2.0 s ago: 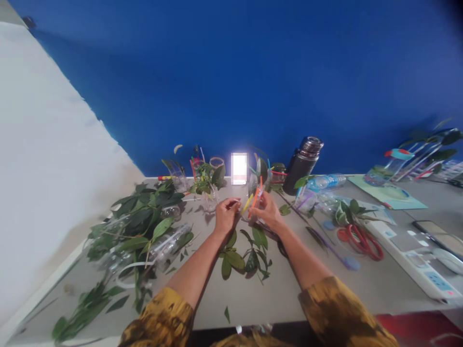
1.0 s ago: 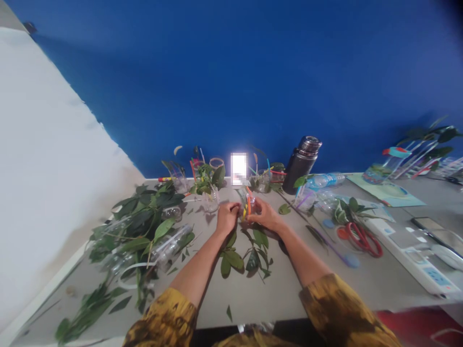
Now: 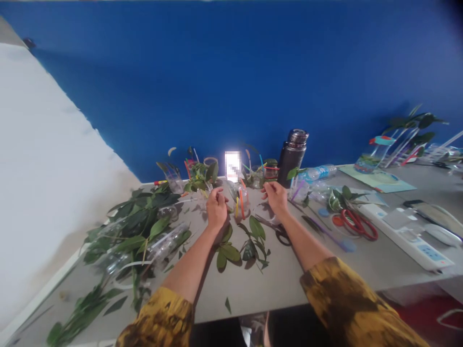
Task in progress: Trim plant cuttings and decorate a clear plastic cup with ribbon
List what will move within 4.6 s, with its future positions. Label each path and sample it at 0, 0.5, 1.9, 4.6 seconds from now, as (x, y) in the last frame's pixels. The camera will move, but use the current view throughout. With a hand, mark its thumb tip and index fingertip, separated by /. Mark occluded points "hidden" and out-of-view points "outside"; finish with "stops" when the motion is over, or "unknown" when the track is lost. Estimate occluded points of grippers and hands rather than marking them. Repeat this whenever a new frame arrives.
broad green leaf: (257, 227) (255, 227) (244, 171) (242, 172)
left hand: (222, 194)/(224, 190) (223, 194)/(226, 194) (225, 197)/(226, 194) (246, 210)/(234, 183)
right hand: (265, 182)/(261, 189) (262, 238)/(269, 236) (244, 183)/(250, 190) (243, 183)/(246, 190)

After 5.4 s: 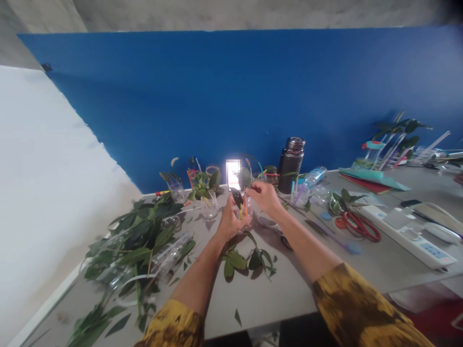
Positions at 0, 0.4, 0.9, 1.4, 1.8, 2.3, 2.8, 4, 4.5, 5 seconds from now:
broad green leaf: (245, 178) (246, 178) (245, 178) (245, 182) (247, 182) (247, 183) (249, 183) (251, 184) stops
left hand: (250, 217)/(240, 194) (250, 217)/(241, 194) (250, 218)/(241, 195) (250, 218)/(241, 195) (250, 217)/(242, 196) (250, 219)/(240, 195) (250, 220)/(237, 193) (251, 221)/(243, 195) (252, 221)/(241, 193) (225, 228)/(226, 230)
right hand: (246, 189)/(250, 196) (246, 189)/(251, 196) (247, 189)/(252, 196) (247, 194)/(253, 199) (254, 198)/(250, 201) (265, 203)/(262, 204) (268, 189)/(263, 181) (275, 190)/(272, 181) (273, 203)/(270, 203) (268, 208)/(269, 212)

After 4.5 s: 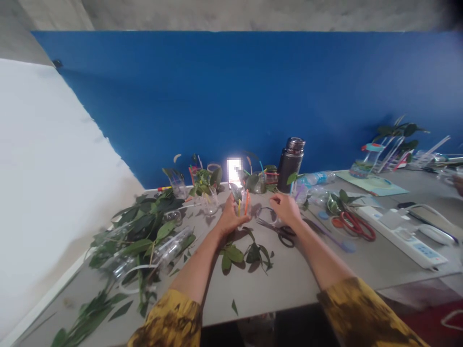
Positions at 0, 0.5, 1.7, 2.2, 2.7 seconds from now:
small green leaf: hidden (232, 213) (231, 220) (227, 212) (223, 203)
left hand: (250, 217)/(241, 190) (224, 223)/(225, 226) (219, 222)/(224, 224) (227, 228)/(232, 227) (222, 212)/(225, 213)
right hand: (272, 201)/(269, 201) (266, 206)/(268, 210) (260, 211)/(258, 205) (238, 218)/(248, 191) unknown

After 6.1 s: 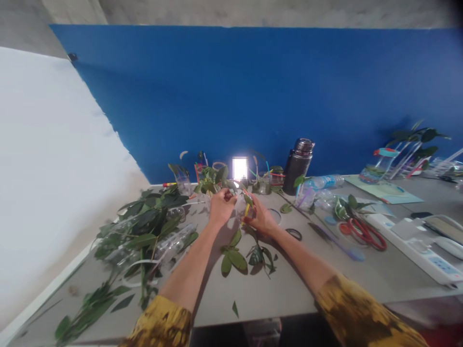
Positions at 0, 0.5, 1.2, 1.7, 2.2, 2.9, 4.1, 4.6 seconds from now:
clear plastic cup with yellow strip: hidden (243, 209) (241, 210) (241, 208) (242, 208) hidden hidden (224, 182)
orange plastic strip: hidden hidden (257, 225) (260, 203) (252, 204) (250, 205) (256, 207) (253, 208)
left hand: (236, 198)/(234, 199) (241, 220)/(237, 201) (247, 223)/(239, 201) stops

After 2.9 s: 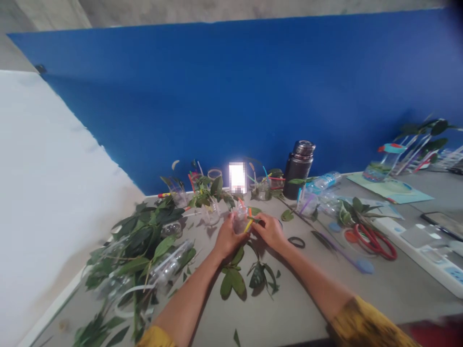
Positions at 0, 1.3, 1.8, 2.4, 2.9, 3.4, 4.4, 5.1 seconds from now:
orange plastic strip: (250, 215) (256, 216) (254, 217) (258, 214) (264, 208) (263, 200) hidden hidden
green sprig with oval leaves: (232, 279) (232, 279) (232, 279) (232, 279) (265, 283) (261, 260) (255, 223) (255, 227)
dark variegated leaf sprig: (260, 277) (260, 277) (260, 277) (260, 277) (260, 277) (265, 252) (271, 218) (268, 218)
purple plastic straw: hidden hidden hidden hidden hidden hidden (324, 196) (400, 252)
right hand: (253, 223)/(252, 225) (255, 221)/(252, 222) (255, 222)/(252, 224) (256, 220)/(254, 220) (264, 216)/(262, 216) (266, 217)/(264, 214) (328, 196)/(326, 201) (376, 260)/(374, 261)

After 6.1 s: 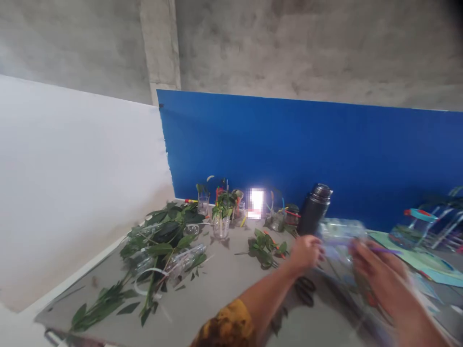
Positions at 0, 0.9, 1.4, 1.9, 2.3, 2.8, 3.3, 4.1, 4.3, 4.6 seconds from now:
clear ribbed plastic cup: (340, 234) (276, 232) (274, 236) (270, 232) (267, 228) (267, 229) (266, 229) (260, 225) (260, 225) (266, 227)
purple plastic straw: hidden (289, 235) (288, 239) (301, 232) hidden hidden hidden hidden hidden hidden
left hand: (326, 251)/(324, 248) (268, 232)/(265, 237) (274, 236)/(266, 224) unknown

